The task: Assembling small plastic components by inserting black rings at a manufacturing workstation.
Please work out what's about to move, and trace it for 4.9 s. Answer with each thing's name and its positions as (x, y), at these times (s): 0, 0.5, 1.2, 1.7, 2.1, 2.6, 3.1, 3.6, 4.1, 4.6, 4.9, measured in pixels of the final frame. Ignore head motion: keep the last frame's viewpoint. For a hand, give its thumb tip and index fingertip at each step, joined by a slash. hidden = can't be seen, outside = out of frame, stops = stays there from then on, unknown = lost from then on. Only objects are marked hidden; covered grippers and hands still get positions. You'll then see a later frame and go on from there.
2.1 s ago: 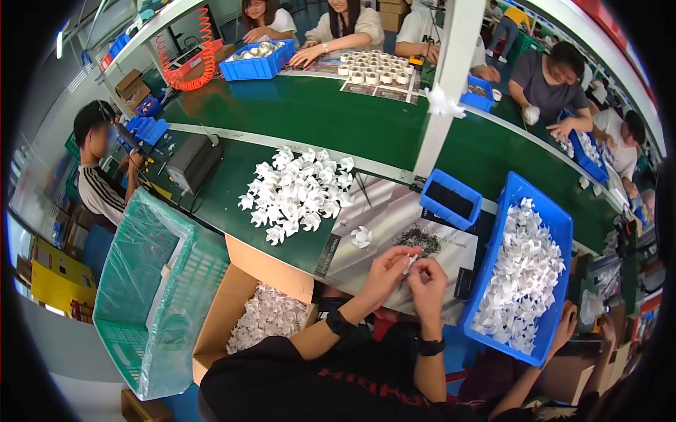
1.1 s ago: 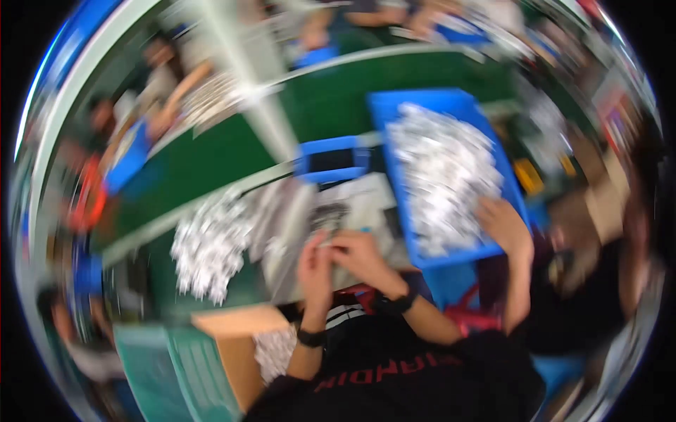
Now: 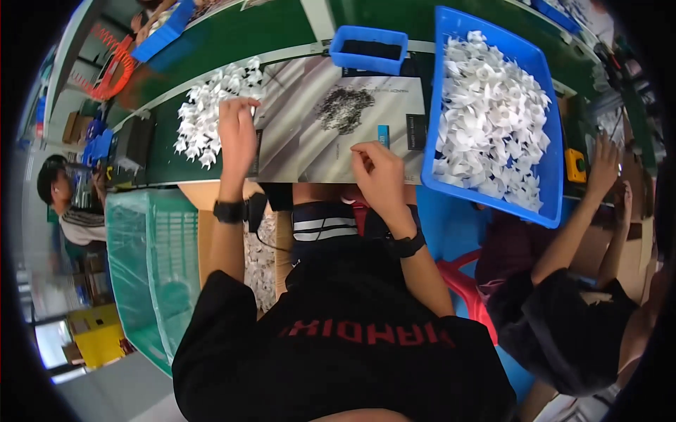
white plastic petal-shaped part: (251, 110) (273, 128) (308, 158) (321, 155) (326, 162) hidden hidden hidden (268, 101) hidden hidden
split white plastic petal-shaped part: outside outside outside outside outside outside (291, 22) (319, 127) (287, 54) outside outside
left hand: (247, 106)/(255, 99) (245, 106)/(244, 87) (291, 135)/(304, 131) (299, 144)/(314, 143) (315, 140)/(327, 134) (284, 57)/(283, 47) (279, 25)/(278, 23) (288, 129)/(295, 113) (277, 72)/(286, 55) outside outside
right hand: (357, 153)/(356, 149) (338, 155)/(340, 156) (326, 161)/(323, 152) (334, 165)/(335, 151) (334, 169)/(330, 151) (357, 152)/(355, 146) (358, 156)/(357, 151) (311, 147)/(308, 128) (294, 70)/(309, 62) outside outside

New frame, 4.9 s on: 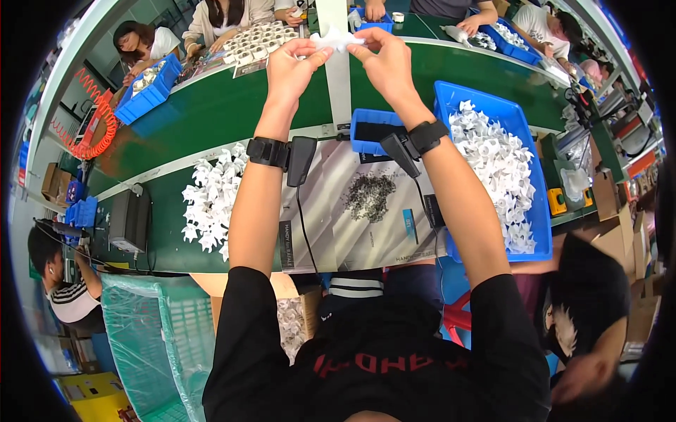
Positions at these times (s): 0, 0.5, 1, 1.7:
white plastic petal-shaped part: hidden hidden (313, 72) (310, 198)
left hand: (329, 53)/(317, 49) (326, 51)/(316, 31) (335, 51)/(321, 30) (322, 194)/(314, 184)
right hand: (349, 47)/(355, 37) (350, 46)/(358, 42) (547, 53)/(539, 40) (555, 203)/(550, 192)

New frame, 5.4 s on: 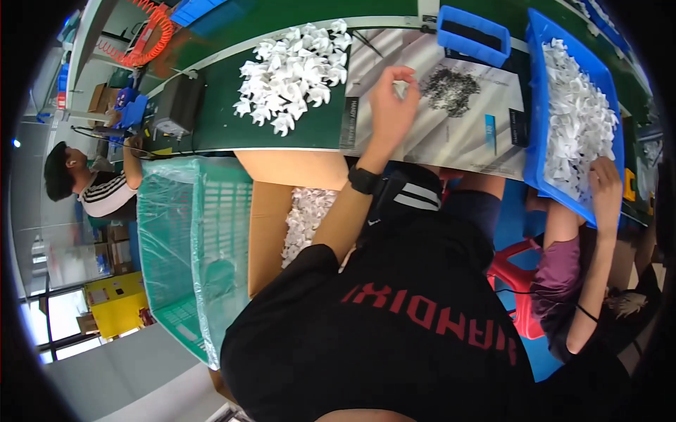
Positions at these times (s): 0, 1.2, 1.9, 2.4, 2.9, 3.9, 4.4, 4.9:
white plastic petal-shaped part: (400, 89) (409, 131) (420, 130) (428, 129) (430, 132) (431, 133) (420, 123) (407, 130)
left hand: (410, 89)/(406, 79) (411, 111)/(412, 106) (415, 106)/(417, 103) (420, 108)/(423, 106) (424, 110)/(425, 108) (428, 114)/(431, 112) (399, 98)/(411, 98) (393, 101)/(404, 109)
right hand: (581, 174)/(581, 166) (490, 82)/(491, 82) (441, 132)/(442, 132) (432, 133)/(436, 132) (434, 136)/(437, 134) (437, 137)/(439, 131) (443, 129)/(442, 126) (479, 109)/(478, 109)

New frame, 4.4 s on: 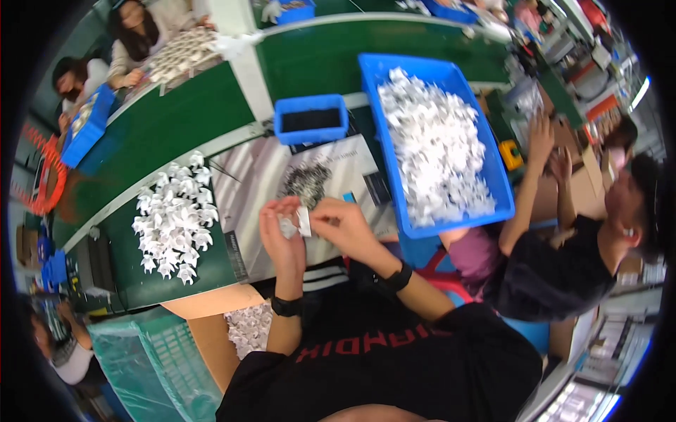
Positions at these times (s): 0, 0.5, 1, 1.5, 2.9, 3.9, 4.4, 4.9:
white plastic petal-shaped part: (296, 223) (288, 233) (291, 231) (299, 225) (252, 232) (267, 194) (293, 199) (306, 200)
left hand: (271, 207)/(282, 201) (267, 213)/(278, 216) (275, 209)/(286, 214) (278, 209)/(293, 206) (240, 213)/(247, 201) (243, 174)/(255, 156) (269, 172)/(294, 152) (288, 178)/(312, 162)
right hand: (316, 221)/(315, 218) (345, 180)/(344, 179) (339, 147)/(341, 146) (313, 211)/(315, 210) (301, 220)/(300, 217) (289, 199)/(285, 191) (304, 196)/(301, 189) (317, 199)/(315, 195)

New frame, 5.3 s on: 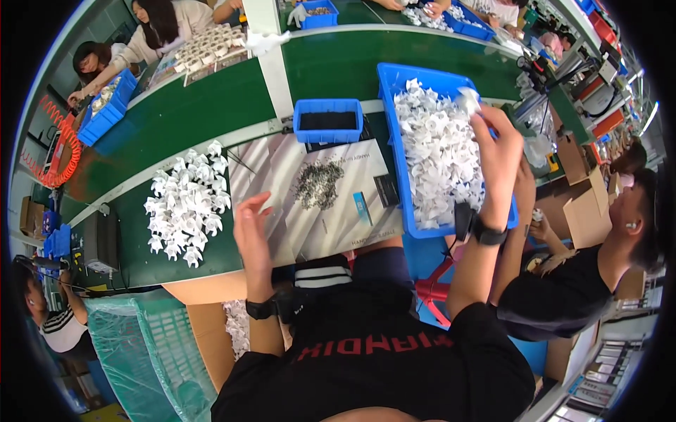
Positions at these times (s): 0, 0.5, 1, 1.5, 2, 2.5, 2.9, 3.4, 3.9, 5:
split white plastic petal-shaped part: (265, 41) (265, 41) (265, 41) (265, 41) (265, 41) (265, 41) (265, 41) (265, 41) (265, 41) (346, 142)
small bunch of white plastic parts: hidden hidden (197, 239) (196, 239) (245, 209) (250, 210) (256, 213) (255, 222) (257, 200) (240, 227)
left hand: (242, 211)/(257, 199) (204, 248)/(189, 243) (209, 240)/(189, 230) (202, 238)/(192, 234) (249, 221)/(243, 205) (258, 216)/(248, 207) (267, 219)/(252, 214) (269, 223)/(250, 211) (266, 203)/(245, 187) (311, 149)/(325, 121)
right hand: (479, 125)/(478, 117) (365, 248)/(357, 244) (340, 226)/(338, 222) (340, 224)/(338, 220) (342, 223)/(341, 219) (343, 223)/(341, 220) (342, 221)/(340, 218) (342, 227)/(341, 224) (339, 220)/(340, 217) (343, 184)/(350, 136)

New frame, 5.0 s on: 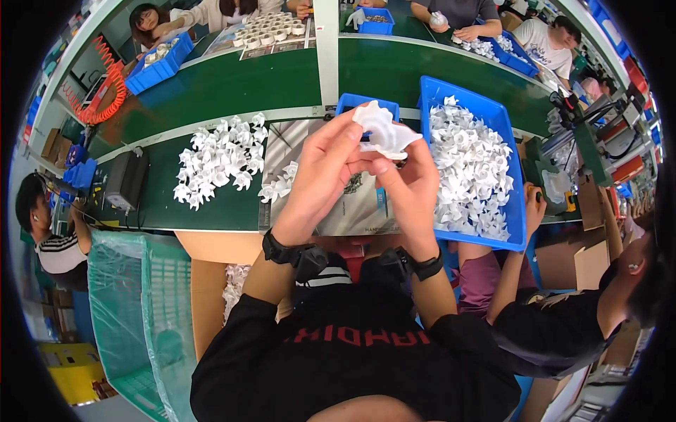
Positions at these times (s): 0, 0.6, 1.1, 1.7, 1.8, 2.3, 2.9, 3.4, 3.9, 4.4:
split white plastic petal-shaped part: (384, 132) (395, 140) (390, 160) (375, 138) (372, 140) (322, 157) (279, 195) (289, 192) (325, 175) (329, 177)
black tweezers: (279, 137) (279, 137) (279, 137) hidden hidden hidden (281, 137) (319, 136) (369, 179) (342, 187)
left hand: (355, 124)/(371, 106) (373, 158)/(378, 115) (392, 189)/(371, 132) (368, 178)/(351, 129) (363, 182)/(346, 132) (297, 176)/(298, 139) (261, 206)/(265, 191) (270, 203)/(275, 189) (319, 185)/(309, 170) (331, 187)/(323, 161)
right hand: (375, 161)/(390, 124) (403, 168)/(413, 112) (391, 184)/(407, 122) (407, 169)/(420, 121) (408, 162)/(420, 119) (363, 167)/(364, 147) (288, 141)/(291, 129) (325, 146)/(317, 129) (362, 196)/(355, 194) (345, 200)/(340, 212)

